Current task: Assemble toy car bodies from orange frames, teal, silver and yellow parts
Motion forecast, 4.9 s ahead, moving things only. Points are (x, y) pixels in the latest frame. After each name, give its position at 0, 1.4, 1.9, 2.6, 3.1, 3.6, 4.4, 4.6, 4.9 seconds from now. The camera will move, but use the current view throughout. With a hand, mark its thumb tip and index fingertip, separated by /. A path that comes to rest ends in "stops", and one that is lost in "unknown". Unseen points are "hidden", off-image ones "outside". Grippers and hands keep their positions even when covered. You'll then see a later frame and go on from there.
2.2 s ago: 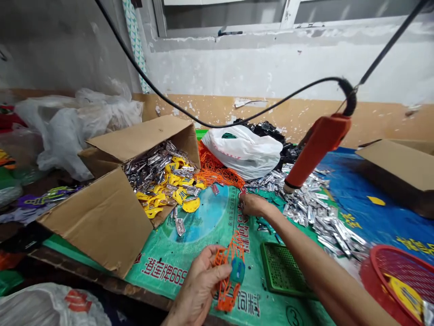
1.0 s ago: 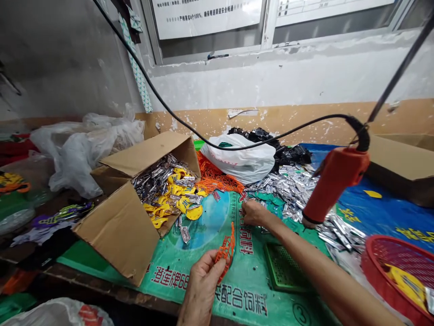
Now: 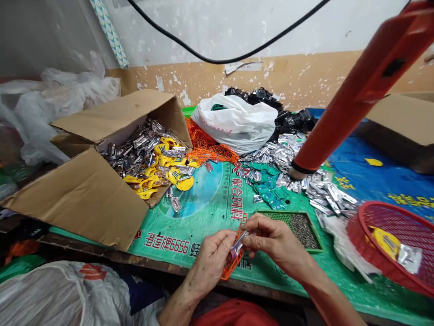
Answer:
orange toy car frame with teal part: (233, 260) (260, 246) (261, 249) (257, 249) (261, 245) (262, 250) (253, 250) (250, 253) (237, 245)
silver toy car side piece: (239, 243) (259, 274) (270, 279) (265, 278) (258, 267) (261, 270) (263, 277) (257, 285) (241, 256)
left hand: (239, 235)/(245, 245) (247, 273)/(265, 269) (248, 278)/(270, 277) (249, 277)/(266, 277) (244, 261)/(254, 249) (246, 261)/(255, 267) (246, 268)/(260, 269) (248, 275)/(253, 292) (242, 262)/(247, 274)
right hand: (241, 240)/(242, 237) (273, 274)/(263, 265) (279, 279)/(271, 274) (273, 278)/(267, 275) (274, 269)/(269, 269) (281, 273)/(273, 270) (271, 279)/(268, 282) (263, 284)/(263, 289) (246, 260)/(247, 260)

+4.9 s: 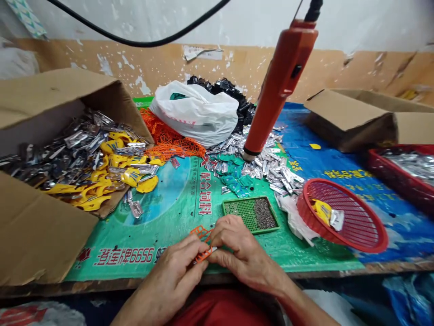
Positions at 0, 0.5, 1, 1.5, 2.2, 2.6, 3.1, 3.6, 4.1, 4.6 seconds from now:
orange toy car frame with teal part: (202, 243) (202, 263) (204, 264) (204, 261) (207, 261) (208, 261) stops
silver toy car side piece: (207, 253) (205, 249) (208, 250) (207, 246) (211, 246) (212, 246) (215, 243) stops
orange electric screwdriver: (278, 91) (278, 91) (294, 117) (302, 163) (295, 168) (293, 169) (289, 188) (281, 192) (282, 191) (285, 188)
left hand: (208, 258)/(214, 269) (212, 253)/(215, 253) (217, 251)/(217, 255) (214, 248)/(214, 254) (217, 249)/(219, 252) (218, 249)/(219, 247) (221, 249)/(221, 244) stops

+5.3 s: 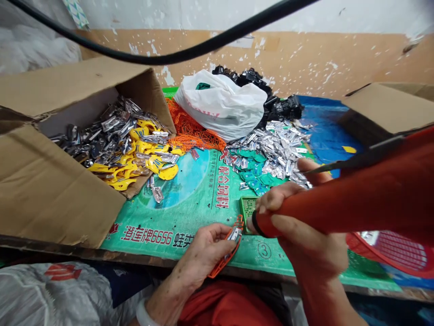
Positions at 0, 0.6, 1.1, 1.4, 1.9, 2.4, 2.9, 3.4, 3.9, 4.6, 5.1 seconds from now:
orange toy car frame with teal part: (228, 251) (227, 247) (228, 247) (229, 246) (227, 245) (229, 248) (230, 248) (230, 248) (231, 249) (228, 251) (231, 234)
silver toy car side piece: (233, 236) (231, 233) (233, 235) (234, 238) (233, 234) (235, 234) (236, 233) (236, 233) (236, 235) (234, 235) (225, 226)
orange electric screwdriver: (353, 197) (356, 174) (347, 176) (343, 176) (328, 205) (322, 215) (323, 219) (322, 221) (324, 223) (340, 231) (313, 152)
left hand: (241, 242)/(239, 239) (237, 241)/(230, 220) (238, 249)/(237, 226) (238, 255)/(240, 228) (239, 252)/(238, 224) (244, 252)/(242, 223) (246, 252)/(244, 224) (244, 251)/(243, 222) (244, 251)/(244, 226) (247, 244)/(246, 226) (220, 227)/(226, 217)
right hand: (269, 212)/(297, 162) (278, 195)/(286, 198) (274, 196)/(284, 198) (270, 195)/(282, 195) (294, 206)/(318, 167) (280, 226)/(298, 172) (276, 232)/(296, 176) (278, 231)/(297, 175) (261, 229)/(289, 182) (257, 228)/(276, 195) unknown

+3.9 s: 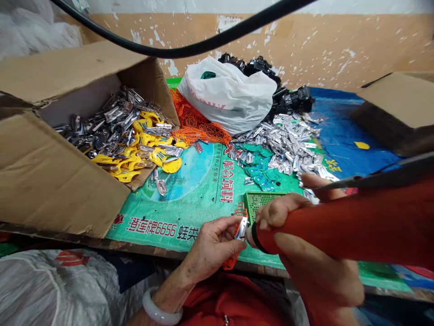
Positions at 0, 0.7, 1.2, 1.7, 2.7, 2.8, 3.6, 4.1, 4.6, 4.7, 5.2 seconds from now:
orange toy car frame with teal part: (236, 243) (233, 245) (236, 228) (222, 220) (209, 215) (208, 218) (211, 204) (226, 221) (239, 222) (238, 223) (239, 228)
silver toy car side piece: (241, 229) (239, 230) (229, 220) (221, 214) (200, 209) (199, 211) (197, 199) (215, 203) (238, 207) stops
silver toy car side piece: (198, 147) (198, 147) (198, 147) (198, 147) (197, 144) (195, 144) (225, 211) (229, 236) (242, 242) (242, 241) (242, 254)
orange electric screwdriver: (353, 222) (374, 233) (339, 143) (321, 99) stops
left hand: (249, 245)/(249, 221) (252, 238)/(251, 221) (225, 221)/(230, 211) (220, 216)/(225, 204) (198, 206)/(197, 202) (195, 206)/(191, 200) (202, 204)/(197, 193) (229, 237)/(233, 212) (231, 240)/(241, 236) (231, 241)/(240, 236) (232, 255)/(241, 245)
right hand: (272, 225)/(305, 176) (267, 224)/(289, 190) unknown

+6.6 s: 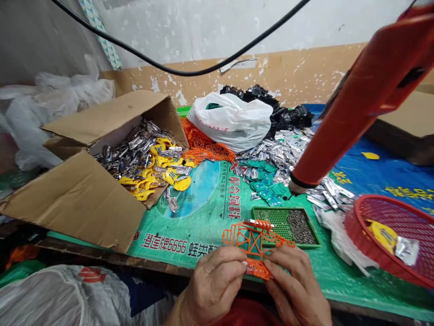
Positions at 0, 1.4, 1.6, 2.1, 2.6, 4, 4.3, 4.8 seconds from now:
orange toy car frame with teal part: (255, 244) (240, 250) (240, 255) (242, 256) (246, 261) (247, 256) (244, 261) (243, 261)
silver toy car side piece: (254, 267) (236, 244) (239, 248) (240, 249) (243, 252) (246, 248) stops
orange electric screwdriver: (356, 104) (356, 104) (325, 130) (361, 159) (352, 184) (345, 204) (336, 198) (336, 198)
left hand: (237, 270)/(252, 274) (239, 251)/(240, 264) (242, 254)/(248, 254) (244, 256)/(248, 259) (248, 256)/(246, 262) (250, 255)/(251, 252) (251, 257)/(250, 256) (249, 257)/(247, 257)
right hand: (272, 270)/(263, 267) (318, 200)/(369, 172) (316, 152)/(339, 121) (294, 182)/(302, 180) (287, 199)/(295, 201) (291, 209)/(305, 189) (270, 217)/(281, 218) (262, 222)/(270, 221)

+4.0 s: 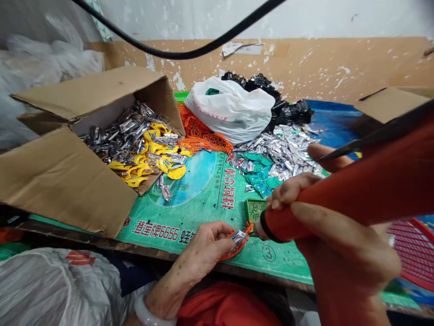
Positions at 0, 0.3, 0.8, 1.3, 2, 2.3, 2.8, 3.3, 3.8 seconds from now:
orange toy car frame with teal part: (238, 244) (235, 249) (234, 249) (235, 249) (230, 237) (231, 241) (232, 241) stops
silver toy car side piece: (238, 237) (237, 239) (236, 238) (236, 238) (229, 228) (231, 229) (232, 228) (232, 227) (233, 231)
orange electric screwdriver: (353, 195) (345, 187) (343, 188) (345, 186) (382, 196) (366, 179) (355, 180) (350, 182) (360, 173)
left hand: (242, 244)/(242, 241) (242, 245)/(241, 244) (241, 246)/(238, 246) (240, 247)/(239, 246) (235, 235)/(237, 234) (238, 234)/(239, 230) (238, 235)/(241, 231) (240, 233)/(243, 230) (233, 237)/(242, 237)
right hand: (290, 199)/(307, 179) (267, 207)/(279, 209) (258, 212)/(266, 211) (256, 213)/(267, 196) (296, 201)/(327, 155) (286, 196)/(296, 199) (282, 195)/(291, 199) (278, 196)/(289, 198) (287, 191)/(295, 192)

